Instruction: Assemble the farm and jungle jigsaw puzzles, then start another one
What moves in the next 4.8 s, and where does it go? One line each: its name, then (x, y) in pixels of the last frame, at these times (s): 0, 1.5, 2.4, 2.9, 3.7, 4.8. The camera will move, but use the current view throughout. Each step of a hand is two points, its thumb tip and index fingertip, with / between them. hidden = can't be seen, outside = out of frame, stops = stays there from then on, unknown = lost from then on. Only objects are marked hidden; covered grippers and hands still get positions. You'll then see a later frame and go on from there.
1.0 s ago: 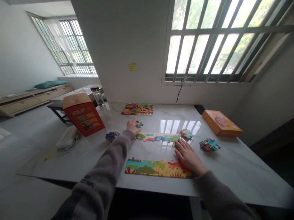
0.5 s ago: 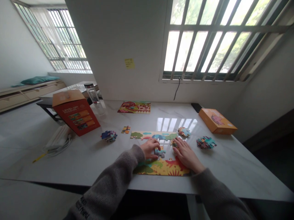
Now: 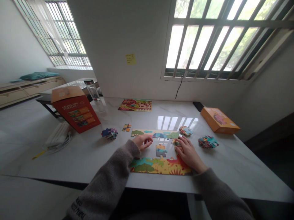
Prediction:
gray, blue and yellow puzzle piece: (161, 151) (157, 144) (158, 144) (152, 140) (132, 151) (133, 150)
left hand: (151, 142)/(151, 143) (150, 145)/(152, 138) (154, 151)/(155, 141) (149, 149)/(149, 137) (128, 156)/(130, 145) (127, 161)/(128, 156)
right hand: (177, 146)/(175, 140) (163, 149)/(157, 142) (163, 142)/(160, 137) (164, 140)/(161, 136) (157, 149)/(152, 146) (135, 165)/(129, 159)

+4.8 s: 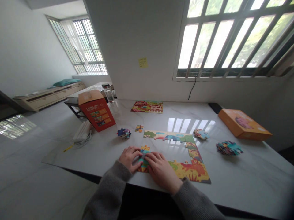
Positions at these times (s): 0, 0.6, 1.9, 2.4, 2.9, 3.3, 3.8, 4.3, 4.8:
orange and brown puzzle piece: (139, 128) (139, 128) (139, 128) (141, 127) (140, 127) (153, 128) (165, 141) (164, 142) (157, 144)
left hand: (140, 161)/(141, 156) (143, 173)/(143, 153) (141, 138)/(144, 132) (138, 133)/(143, 126) (139, 132)/(140, 127) (151, 132)/(157, 124) (162, 145)/(168, 137) (157, 147)/(163, 136) (151, 149)/(155, 140)
right hand: (148, 166)/(143, 159) (149, 166)/(144, 158) (187, 141)/(182, 138) (188, 140)/(184, 138) (189, 140)/(184, 138) (187, 140)/(183, 138) (171, 142)/(170, 145) (167, 141)/(170, 147) (161, 150)/(156, 143)

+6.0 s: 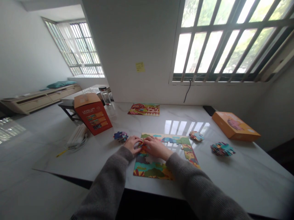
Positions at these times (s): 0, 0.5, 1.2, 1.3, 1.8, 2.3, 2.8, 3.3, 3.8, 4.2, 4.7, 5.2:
right hand: (145, 148)/(143, 145) (147, 149)/(144, 147) (147, 149)/(142, 149) (148, 149)/(143, 150) (148, 152)/(142, 150) (148, 151)/(143, 149) (148, 141)/(145, 140) (147, 139)/(145, 138) (146, 142)/(144, 139) (161, 146)/(157, 142) (176, 152)/(171, 148) (180, 146)/(175, 143)

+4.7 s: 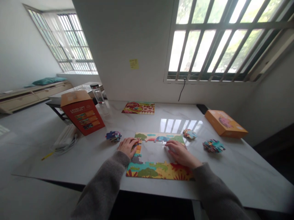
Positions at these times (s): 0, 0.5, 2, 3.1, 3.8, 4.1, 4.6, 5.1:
stack of orange and blue puzzle pieces: (189, 134) (189, 134) (189, 134) (190, 131) (189, 131) (190, 125) (158, 133) (149, 125)
left hand: (135, 147)/(138, 142) (136, 147)/(138, 142) (136, 145)/(139, 142) (136, 145)/(139, 143) (137, 145)/(139, 143) (140, 141)/(142, 138) (160, 135)/(156, 131) (150, 125)/(147, 121)
right hand: (169, 151)/(165, 147) (174, 145)/(170, 142) (187, 137)/(185, 129) (188, 135)/(185, 125) (188, 137)/(188, 128) (185, 126)/(188, 124) (162, 132)/(159, 128) (190, 134)/(189, 130)

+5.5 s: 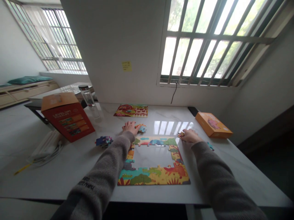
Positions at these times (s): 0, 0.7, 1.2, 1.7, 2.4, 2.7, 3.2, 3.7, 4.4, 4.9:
yellow and red puzzle piece: (181, 134) (154, 137) (151, 141) (152, 140) (150, 144) (158, 139) (148, 150) stops
left hand: (140, 126)/(136, 124) (150, 139)/(150, 135) (148, 138)/(148, 136) (150, 139)/(150, 135) (149, 138)/(150, 135) (142, 137)/(145, 136) (144, 144)/(145, 145) (146, 153)/(146, 145) (145, 155)/(145, 147) (139, 138)/(140, 137)
right hand: (181, 138)/(183, 134) (157, 138)/(159, 138) (161, 135)/(160, 133) (156, 139)/(160, 142) (155, 148)/(152, 141) (161, 143)/(160, 136) (152, 154)/(150, 150) (151, 155)/(150, 151) (150, 154)/(148, 151) (151, 150)/(149, 148)

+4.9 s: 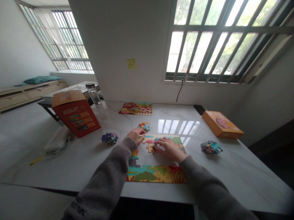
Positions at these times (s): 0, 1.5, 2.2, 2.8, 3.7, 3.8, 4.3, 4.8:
light blue puzzle piece: (147, 128) (151, 136) (158, 133) (156, 135) (161, 144) (161, 146) (159, 147) (161, 143)
left hand: (144, 135)/(145, 135) (149, 134)/(144, 134) (157, 139)/(153, 141) (152, 134)/(148, 137) (152, 139)/(154, 141) (154, 143)/(155, 144) (154, 150)/(156, 151) (153, 144)/(155, 140)
right hand: (156, 148)/(153, 146) (157, 141)/(152, 133) (161, 136)/(162, 130) (163, 139)/(160, 130) (168, 149)/(164, 144) (168, 151)/(164, 146) (166, 153)/(162, 148) (167, 148)/(164, 139)

